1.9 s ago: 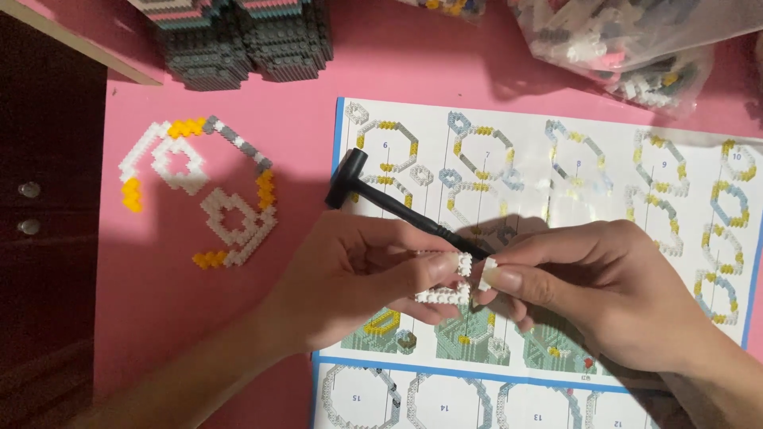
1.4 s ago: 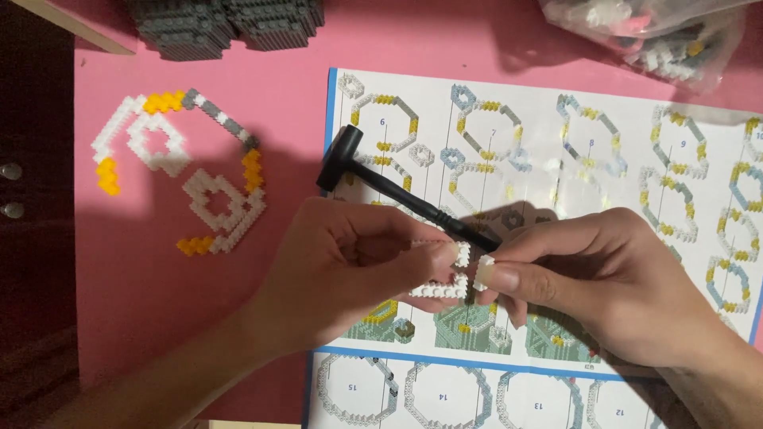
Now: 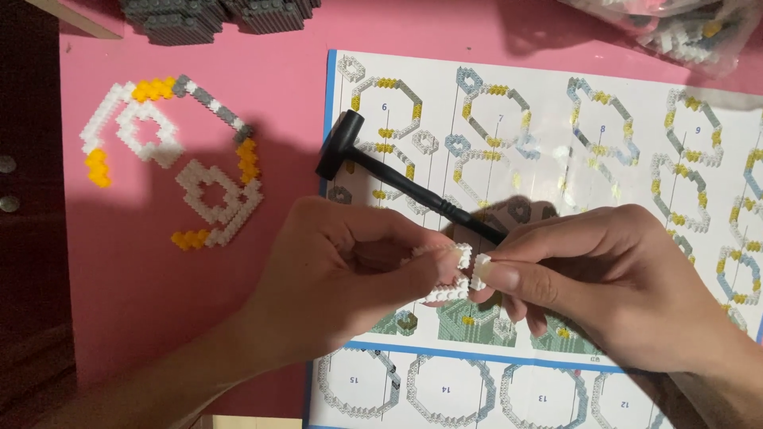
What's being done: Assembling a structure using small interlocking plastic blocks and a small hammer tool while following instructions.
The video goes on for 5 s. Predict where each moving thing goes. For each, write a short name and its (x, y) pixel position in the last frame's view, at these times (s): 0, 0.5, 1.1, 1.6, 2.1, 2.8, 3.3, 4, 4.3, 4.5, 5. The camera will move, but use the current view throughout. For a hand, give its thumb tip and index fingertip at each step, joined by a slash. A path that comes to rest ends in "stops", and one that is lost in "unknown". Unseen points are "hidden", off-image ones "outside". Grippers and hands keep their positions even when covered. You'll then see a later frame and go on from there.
white block ring assembly: (445, 273) (447, 275) (447, 276) (447, 276) (447, 277) (448, 276) (451, 276) (448, 268) (447, 273) (448, 273) (465, 282)
left hand: (451, 261)/(457, 270) (451, 263)/(457, 267) (451, 262)/(458, 263) (450, 261)/(457, 259) (451, 262)/(458, 261) (452, 261)/(462, 265) (451, 263)/(464, 257) (457, 271)/(451, 288) (454, 265)/(442, 298) (454, 266)/(456, 283) (472, 274)/(482, 262)
right hand: (493, 274)/(475, 293) (491, 278)/(474, 290) (492, 281)/(476, 290) (492, 284)/(475, 291) (489, 284)/(475, 291) (487, 283)/(474, 295) (483, 276)/(470, 297) (482, 277)/(466, 293) (481, 273)/(464, 293) (482, 273)/(462, 288) (500, 242)/(513, 197)

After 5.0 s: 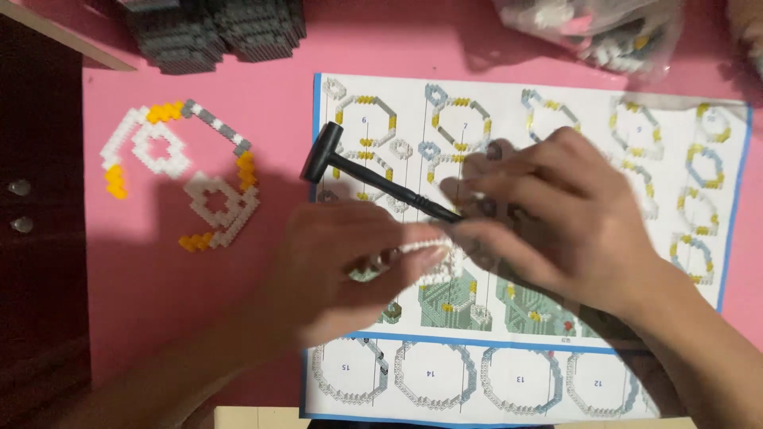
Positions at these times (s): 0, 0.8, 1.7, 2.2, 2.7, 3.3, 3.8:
small black hammer: (379, 182) (452, 143) (513, 206) (536, 217) (522, 223) (578, 220) (523, 222)
white block ring assembly: (432, 261) (424, 263) (411, 239) stops
left hand: (436, 253)/(446, 244) (428, 322)/(411, 248) (410, 251)/(394, 240) (407, 258)/(398, 220) (406, 257)/(399, 217) stops
right hand: (464, 229)/(473, 191) (542, 154)/(559, 157) (598, 132)/(664, 195) (624, 137)/(648, 204) (619, 147)/(660, 205) (639, 142)/(646, 206) (633, 144)/(638, 200)

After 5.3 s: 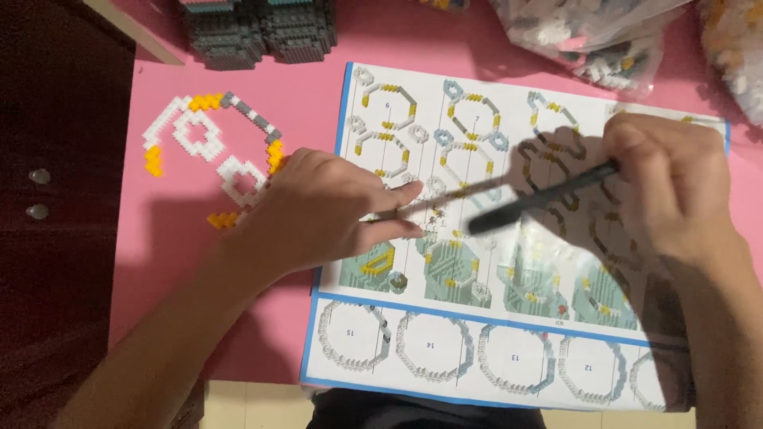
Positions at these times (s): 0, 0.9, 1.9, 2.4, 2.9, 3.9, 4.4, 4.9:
small black hammer: (554, 194) (540, 172) (518, 166) (513, 180) (528, 163) (562, 184) (560, 179) (493, 197)
left hand: (419, 229)/(401, 209) (415, 236)/(413, 193) (418, 231)/(410, 193) (418, 230)/(404, 192) (418, 228)/(409, 182) (415, 231)/(411, 193) (412, 230)/(411, 188) (386, 219)/(415, 189)
right hand: (625, 127)/(638, 183) (621, 121)/(641, 177) (609, 121)/(629, 173) (600, 131)/(616, 176) (616, 113)/(630, 177) (629, 122)/(654, 179) (643, 116)/(653, 177) (579, 141)/(605, 190)

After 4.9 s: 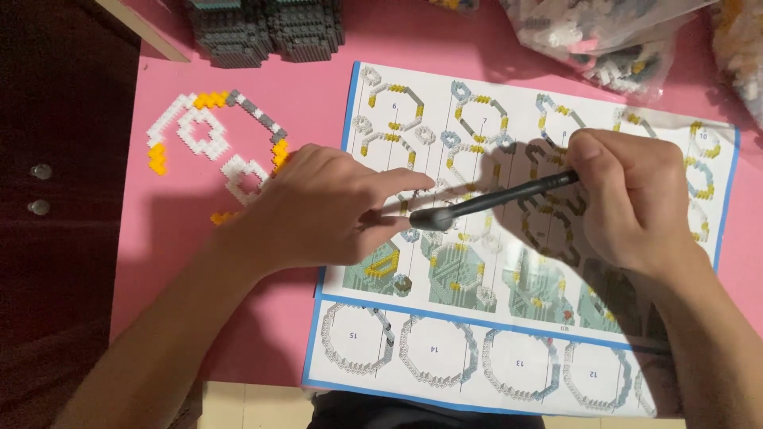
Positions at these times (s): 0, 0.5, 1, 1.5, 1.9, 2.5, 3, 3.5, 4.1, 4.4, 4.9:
small black hammer: (501, 198) (541, 193) (573, 193) (575, 211) (569, 206) (528, 128) (574, 176) (519, 195) (401, 171) (369, 140) (376, 132)
white block ring assembly: (434, 205) (433, 209) (434, 212) (435, 212) (432, 212) (430, 222) (425, 229) (392, 221) (266, 21) (198, 7) (202, 293)
left hand: (392, 218)/(422, 189) (399, 221)/(423, 194) (400, 221)/(422, 192) (397, 227)/(424, 186) (401, 226)/(425, 186) (395, 235)/(425, 199) (402, 233)/(417, 218) (373, 179)/(384, 156) outside (134, 4)/outside (159, 292)/(160, 284)
right hand: (590, 142)/(616, 192) (607, 134)/(631, 185) (630, 126)/(644, 187) (637, 137)/(641, 194) (626, 137)/(651, 193) (625, 101)/(637, 157) (641, 134)/(647, 138) (557, 226)/(562, 167) (410, 195)/(432, 169) (373, 157)/(399, 156) (415, 221)/(443, 166)

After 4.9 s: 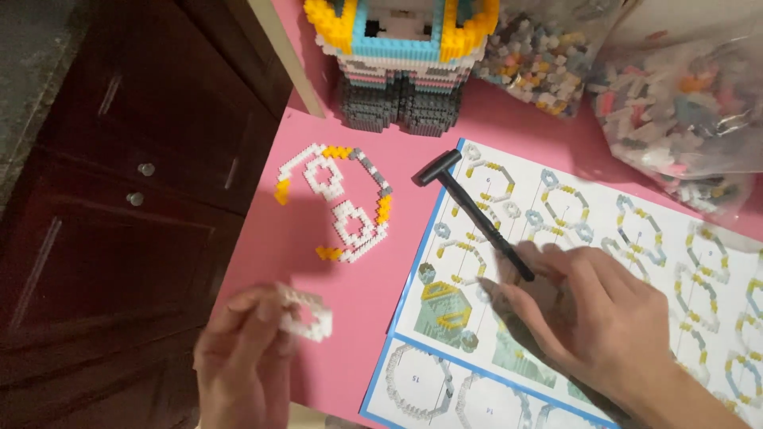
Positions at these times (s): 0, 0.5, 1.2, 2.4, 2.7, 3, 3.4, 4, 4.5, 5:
small black hammer: (472, 210) (472, 210) (472, 210) (561, 281) (574, 266) (568, 293) (574, 255) (565, 290) stops
white block ring assembly: (304, 315) (407, 358) (561, 318) (590, 281) (539, 294) (536, 294) (564, 284) (619, 237) (590, 258) (588, 251)
left hand: (272, 306)/(275, 299) (384, 338)/(383, 329) (553, 331)/(536, 303) (528, 382)/(519, 387) (520, 408)/(522, 396) (536, 411)/(521, 387) stops
right hand: (500, 292)/(536, 251) (549, 365)/(577, 310) (554, 342)/(580, 311) (588, 305)/(601, 272) (537, 319)/(554, 282) (533, 320)/(551, 282) (554, 312)/(576, 268) (612, 258)/(626, 238) (590, 278)/(608, 250) (581, 273)/(603, 244)

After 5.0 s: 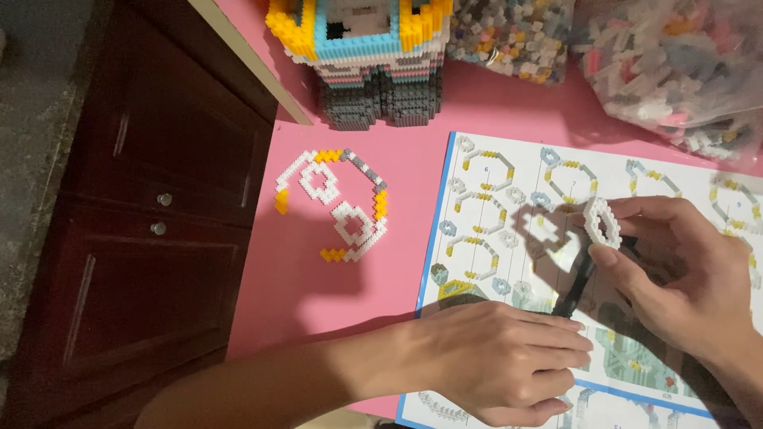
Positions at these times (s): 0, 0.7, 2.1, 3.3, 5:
small black hammer: (581, 274) (579, 275) (579, 241) (570, 263) (570, 275)
white block ring assembly: (602, 223) (602, 223) (635, 228) (633, 260) hidden
left hand: (571, 403)/(556, 374) (570, 404)/(555, 374) (557, 305)/(547, 316) (537, 315)/(536, 337) (359, 273)/(351, 256)
right hand: (599, 247)/(618, 213) (599, 247)/(614, 215) (622, 246)/(620, 231) (616, 284)/(599, 251) unknown

